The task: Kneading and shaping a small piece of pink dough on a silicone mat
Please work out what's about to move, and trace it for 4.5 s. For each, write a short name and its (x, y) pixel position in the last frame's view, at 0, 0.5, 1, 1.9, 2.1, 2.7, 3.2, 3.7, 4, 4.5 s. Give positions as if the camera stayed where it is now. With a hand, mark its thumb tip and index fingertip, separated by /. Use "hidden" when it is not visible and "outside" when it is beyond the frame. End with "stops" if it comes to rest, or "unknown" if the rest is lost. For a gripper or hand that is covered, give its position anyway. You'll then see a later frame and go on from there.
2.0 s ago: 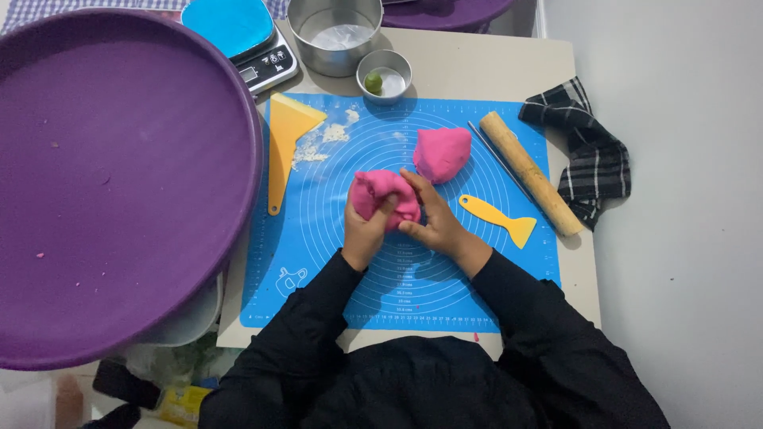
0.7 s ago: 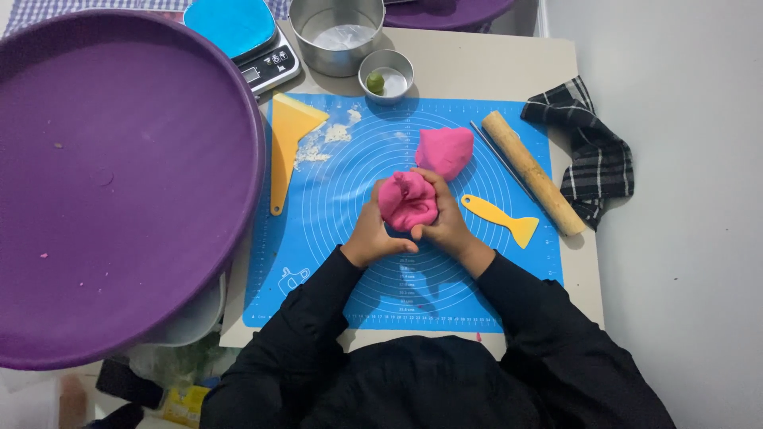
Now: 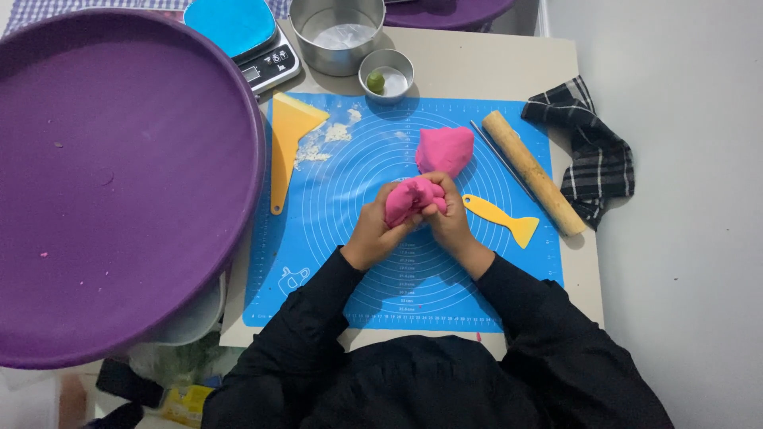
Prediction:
pink dough piece: (414, 200) (398, 200) (400, 199) (416, 188) (424, 195) (407, 236) (416, 251) (422, 243) (422, 247) (410, 250)
left hand: (423, 217)/(410, 185) (386, 212)/(393, 188) (398, 206)/(392, 169) (399, 216)/(406, 172) (411, 207)/(409, 181) (424, 264)/(405, 212) (431, 256)/(420, 249) (441, 277)/(438, 205) (441, 251)/(442, 224) (420, 238)/(414, 247)
right hand: (430, 211)/(418, 180) (408, 209)/(404, 173) (396, 244)/(421, 172) (407, 233)/(417, 195) (438, 234)/(433, 198) (444, 243)/(418, 236) (447, 238)/(406, 224) (466, 251)/(428, 182) (453, 246)/(454, 185) (435, 254)/(405, 204)

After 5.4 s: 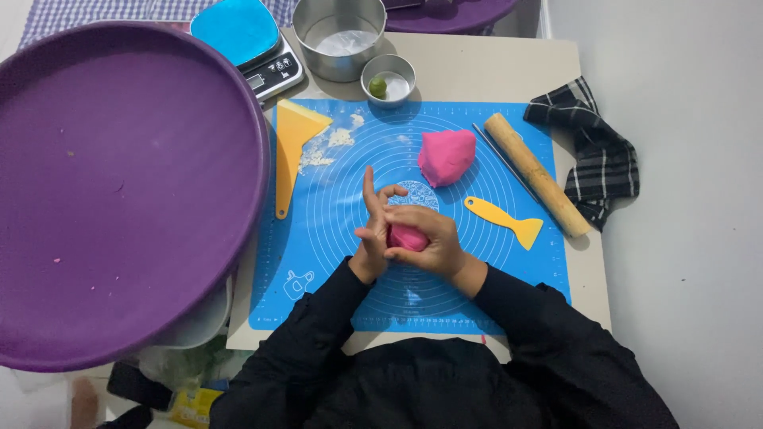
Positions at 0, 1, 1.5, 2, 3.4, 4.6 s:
pink dough piece: (408, 236) (418, 259) (409, 238) (403, 243) (425, 230) (421, 232)
left hand: (350, 240)/(369, 170) (414, 211)/(435, 232) (409, 207)/(417, 195) (399, 204)/(398, 227) (448, 309)/(416, 213) (457, 256)/(429, 193)
right hand: (379, 254)/(385, 217) (392, 259)/(408, 261) (392, 271)/(407, 264) (384, 299)/(401, 283) (428, 228)/(417, 225) (420, 201)/(417, 220)

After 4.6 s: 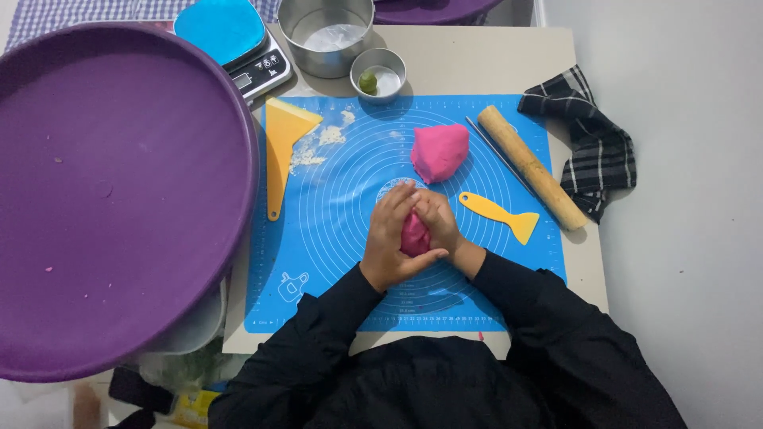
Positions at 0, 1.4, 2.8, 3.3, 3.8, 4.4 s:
pink dough piece: (415, 232) (407, 223) (392, 237) (399, 239) (415, 234) (400, 220)
left hand: (451, 255)/(421, 193) (437, 243)/(411, 184) (355, 237)/(364, 182) (342, 235)/(363, 184) (444, 263)/(416, 185) (421, 235)/(406, 221)
right hand: (413, 200)/(411, 219) (458, 234)/(411, 170) (376, 268)/(370, 231) (390, 220)/(407, 233) (431, 226)/(426, 237) (448, 229)/(407, 198)

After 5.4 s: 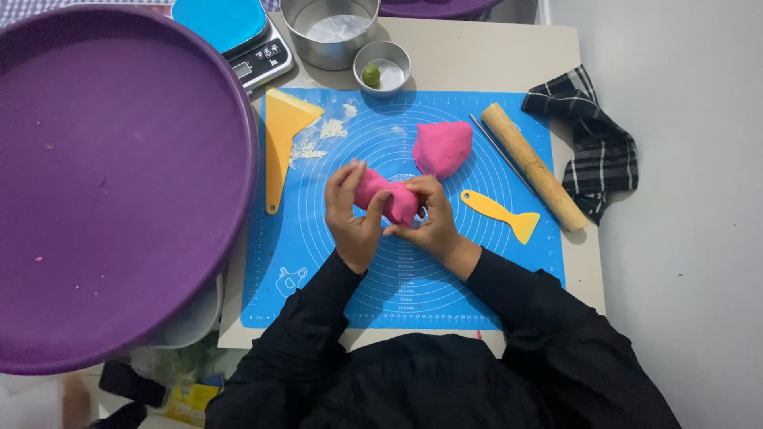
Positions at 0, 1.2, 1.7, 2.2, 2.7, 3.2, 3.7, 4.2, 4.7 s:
pink dough piece: (386, 197) (393, 208) (389, 217) (389, 232) (406, 210) (398, 223) (392, 221) (387, 211) (400, 231)
left hand: (387, 190)/(365, 165) (392, 202)/(371, 174) (379, 196)/(388, 196) (397, 210)/(396, 222) (431, 230)/(408, 191) (419, 222)/(400, 217) (403, 209)/(392, 214) (393, 204)/(382, 206) (422, 225)/(402, 232)
right hand: (381, 232)/(408, 187) (391, 249)/(405, 199) (384, 260)/(393, 219) (391, 276)/(397, 234) (438, 245)/(420, 189) (428, 251)/(400, 194) (415, 236)/(392, 194) (408, 222)/(393, 184) (429, 200)/(400, 219)

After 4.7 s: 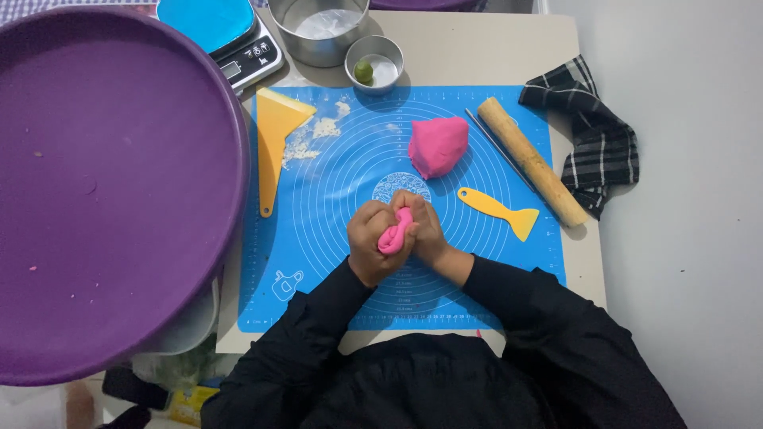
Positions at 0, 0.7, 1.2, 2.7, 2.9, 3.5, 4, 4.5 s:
pink dough piece: (396, 231) (413, 207) (389, 199) (409, 211) (410, 214) (408, 217) (398, 240) (404, 242)
left hand: (418, 226)/(398, 233) (437, 231)/(411, 187) (410, 209)/(391, 195) (386, 202)/(399, 179) (396, 205)/(395, 185) (409, 219)/(405, 200) (397, 259)/(362, 180) (375, 253)/(349, 185)
right hand: (425, 200)/(396, 219) (455, 187)/(424, 200) (438, 209)/(423, 175) (417, 211)/(411, 220) (419, 206)/(414, 227) (424, 186)/(415, 199) (430, 243)/(360, 202) (420, 222)/(387, 233)

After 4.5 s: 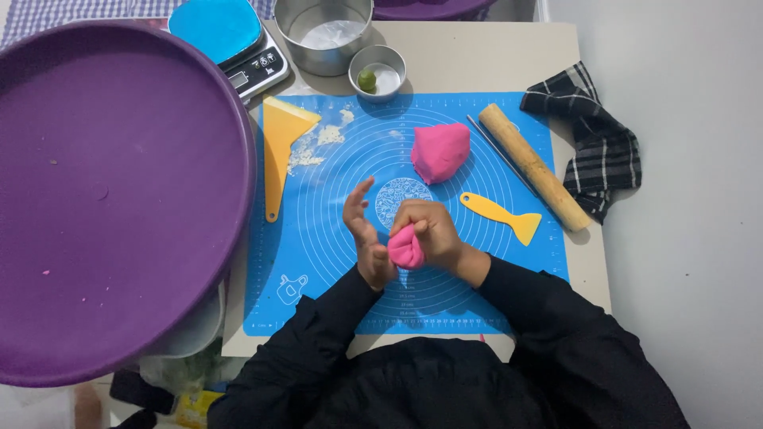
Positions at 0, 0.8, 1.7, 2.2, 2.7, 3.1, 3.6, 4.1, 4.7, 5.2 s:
pink dough piece: (407, 245) (393, 203) (401, 214) (401, 211) (376, 198) (384, 197) (386, 202) (385, 198) (368, 200) (388, 202)
left hand: (377, 256)/(353, 189) (422, 224)/(371, 178) (405, 219)/(407, 186) (421, 231)/(405, 185) (382, 196)/(366, 172) (406, 210)/(368, 173) (412, 216)/(376, 169) (414, 206)/(389, 182) (388, 192)/(376, 175) (399, 205)/(389, 180)
right hand: (422, 226)/(390, 237) (429, 196)/(398, 190) (397, 219)/(387, 194) (392, 211)/(389, 201) (391, 238)/(397, 165) (395, 210)/(395, 211) (397, 209)/(397, 212) (394, 204)/(392, 206) (378, 231)/(382, 181) (405, 253)/(395, 173)

